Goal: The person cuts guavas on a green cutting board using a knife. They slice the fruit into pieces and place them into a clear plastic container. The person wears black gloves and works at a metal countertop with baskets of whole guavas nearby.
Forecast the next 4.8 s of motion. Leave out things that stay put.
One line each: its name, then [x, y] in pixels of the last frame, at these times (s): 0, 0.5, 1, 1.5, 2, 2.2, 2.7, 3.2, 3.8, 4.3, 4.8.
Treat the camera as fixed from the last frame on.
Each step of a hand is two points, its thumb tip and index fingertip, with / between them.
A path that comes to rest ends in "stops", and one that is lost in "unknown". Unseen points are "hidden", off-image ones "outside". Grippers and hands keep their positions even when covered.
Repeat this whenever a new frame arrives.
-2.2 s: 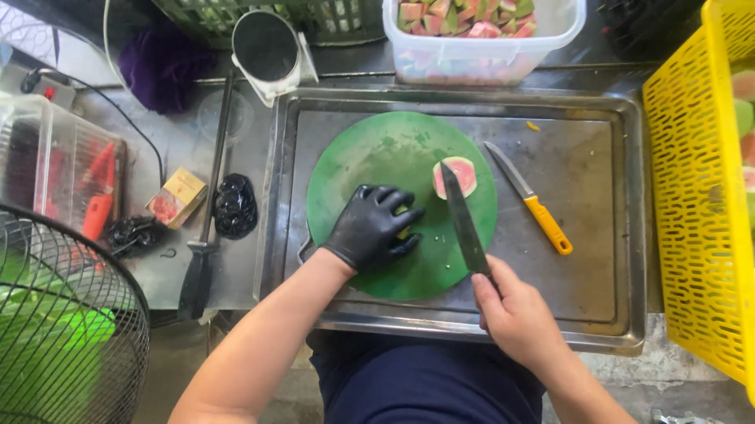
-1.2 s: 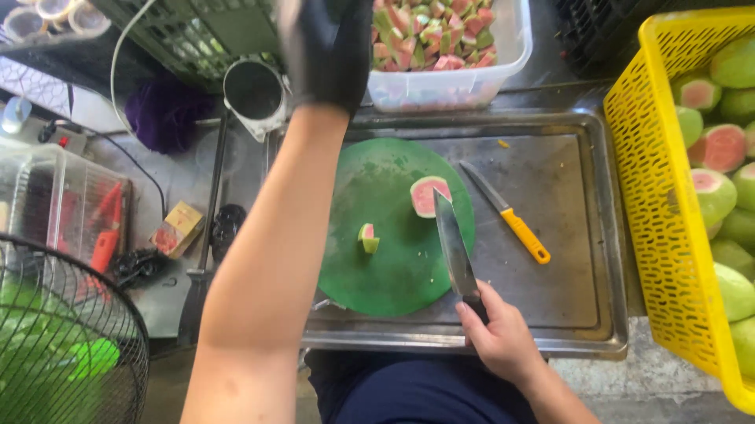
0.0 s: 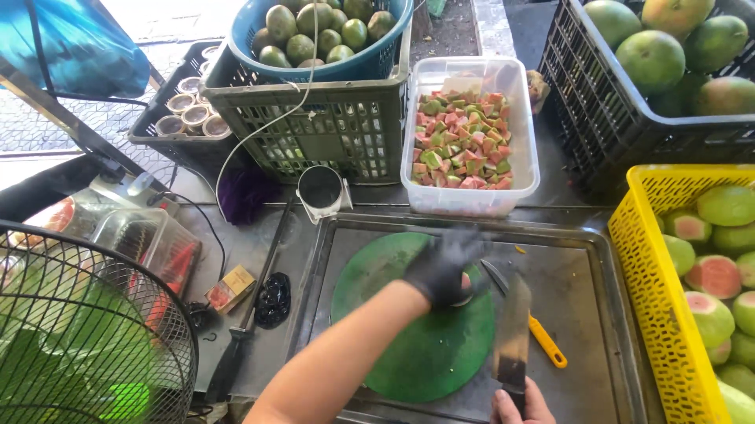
large black-handled chef's knife: [512, 351] [513, 359] [463, 337] [452, 332] [440, 329] [440, 327] [439, 335] [429, 333] [425, 333] [425, 335] [412, 334]
guava half: [460, 289] [427, 303] [418, 307] stops
left hand: [487, 280]/[490, 241] [425, 290]/[431, 270] [422, 323]/[411, 290] [416, 330]/[408, 302] [412, 328]/[406, 300] [421, 291]/[418, 270] [472, 280]/[476, 260] [458, 273]/[463, 250] [450, 272]/[459, 256] [445, 263]/[456, 250] [434, 268]/[444, 252]
right hand: [499, 392]/[507, 372] [500, 397]/[499, 386] [471, 373]/[472, 363] [461, 359]/[469, 346] [450, 358]/[464, 358] [448, 356]/[461, 354] [443, 358]/[457, 358] [434, 367]/[438, 333] [430, 375]/[434, 341] [429, 370]/[433, 346] [415, 390]/[424, 344]

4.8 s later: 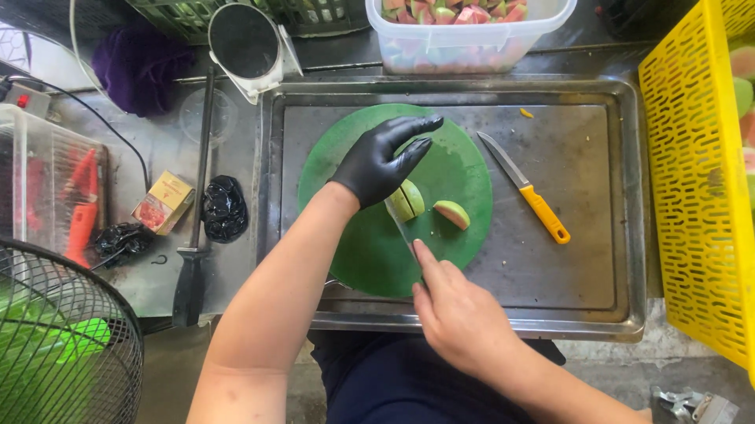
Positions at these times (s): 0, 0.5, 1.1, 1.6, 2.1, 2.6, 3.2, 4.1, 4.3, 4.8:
large black-handled chef's knife: [405, 233] [401, 230] [408, 240] [479, 227] [465, 157] [422, 158] [487, 167] [431, 230] [430, 223] [421, 236]
guava half: [405, 200] [405, 200] [405, 200] [405, 200] [412, 205] [411, 209] [403, 203] [391, 208] stops
guava wedge: [452, 214] [452, 214] [452, 214] [452, 214] [455, 209] [430, 203] hidden hidden hidden hidden
left hand: [426, 144]/[438, 119] [423, 146]/[436, 124] [428, 138]/[440, 124] [400, 174]/[412, 144] [394, 234]/[422, 190] [408, 229]/[408, 188] [416, 207]/[416, 178] [392, 228]/[382, 198] [388, 227]/[374, 205] [373, 204]/[364, 190]
right hand: [416, 295]/[421, 243] [415, 295]/[420, 246] [411, 275]/[417, 237] [461, 271]/[477, 220] [448, 216]/[493, 154] [437, 216]/[464, 147] [478, 224]/[507, 170] [443, 265]/[440, 227] [448, 268]/[448, 233] [440, 282]/[442, 255]

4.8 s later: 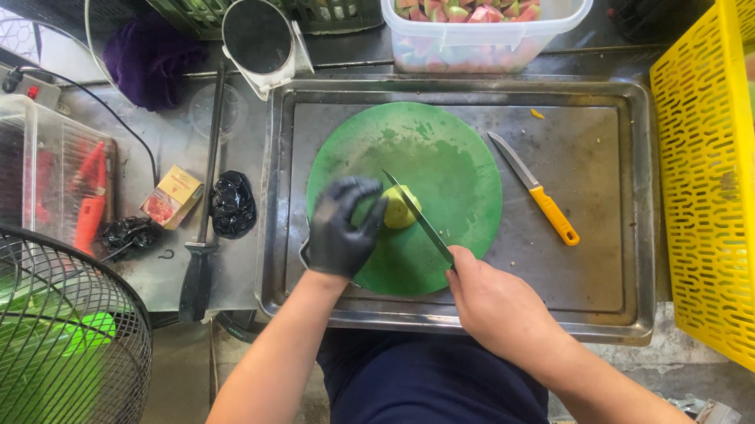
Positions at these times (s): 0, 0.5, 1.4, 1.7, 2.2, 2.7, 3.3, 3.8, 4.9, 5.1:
large black-handled chef's knife: [432, 233] [426, 231] [418, 238] [414, 239] [441, 228] [437, 244] [529, 271] [492, 245] [475, 204] [475, 219]
guava half: [399, 207] [399, 207] [399, 207] [399, 207] [399, 207] [397, 204] [408, 206] [407, 188] hidden hidden
left hand: [385, 198]/[377, 184] [459, 151]/[464, 130] [447, 151]/[447, 124] [443, 153]/[450, 129] [367, 145]/[370, 124] [399, 236]/[431, 214] [427, 221]/[427, 167] [426, 185]/[421, 165] [403, 189]/[397, 163] [400, 202]/[395, 176]
right hand: [450, 280]/[453, 253] [443, 280]/[451, 267] [438, 292]/[441, 258] [430, 286]/[436, 261] [457, 281]/[457, 250] [457, 288]/[449, 241] [540, 296]/[536, 262] [509, 278]/[492, 263] [483, 276]/[483, 227] [528, 220]/[551, 171]

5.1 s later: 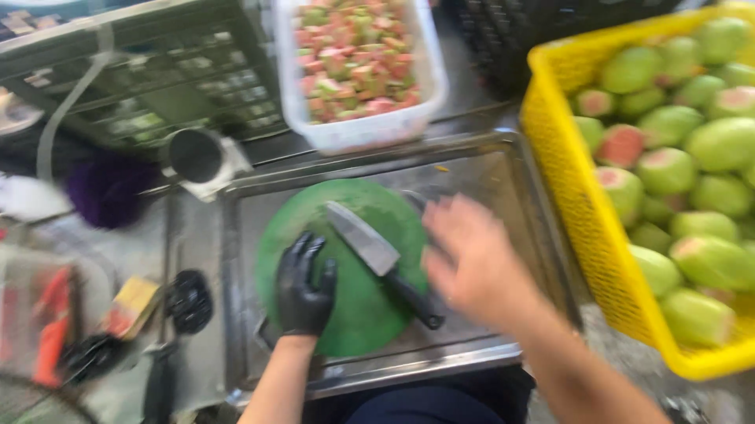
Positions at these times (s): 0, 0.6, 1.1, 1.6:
whole green guava: [631, 68] [631, 64] [677, 13] [338, 253]
left hand: [331, 263]/[322, 242] [339, 255]/[335, 250] [341, 264]/[337, 251] [358, 277]/[307, 227]
right hand: [430, 259]/[435, 215] [600, 85]/[646, 51] [668, 17]/outside [364, 256]/[342, 178]

